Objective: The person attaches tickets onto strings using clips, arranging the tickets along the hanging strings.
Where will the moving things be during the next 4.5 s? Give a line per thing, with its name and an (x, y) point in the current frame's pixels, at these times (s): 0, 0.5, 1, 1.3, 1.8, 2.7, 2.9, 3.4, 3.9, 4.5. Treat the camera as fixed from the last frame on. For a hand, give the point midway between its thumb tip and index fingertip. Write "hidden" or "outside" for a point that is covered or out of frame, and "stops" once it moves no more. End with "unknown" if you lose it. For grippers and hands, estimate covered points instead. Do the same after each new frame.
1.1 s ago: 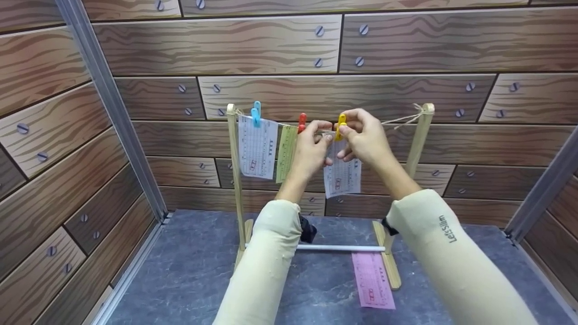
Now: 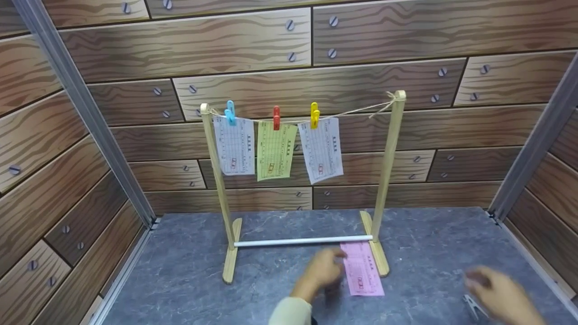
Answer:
pink ticket: (362, 268) (365, 287) (360, 290) (362, 283) (355, 239) (356, 159) (358, 141) (364, 136) (374, 140) (372, 147)
grey clip: (475, 308) (475, 308) (456, 290) (439, 267) (440, 222) (425, 161) (422, 155) (424, 145) (402, 115) (366, 108)
left hand: (350, 259) (360, 272) (356, 271) (356, 259) (357, 220) (356, 141) (355, 129) (357, 114) (361, 118) (363, 123)

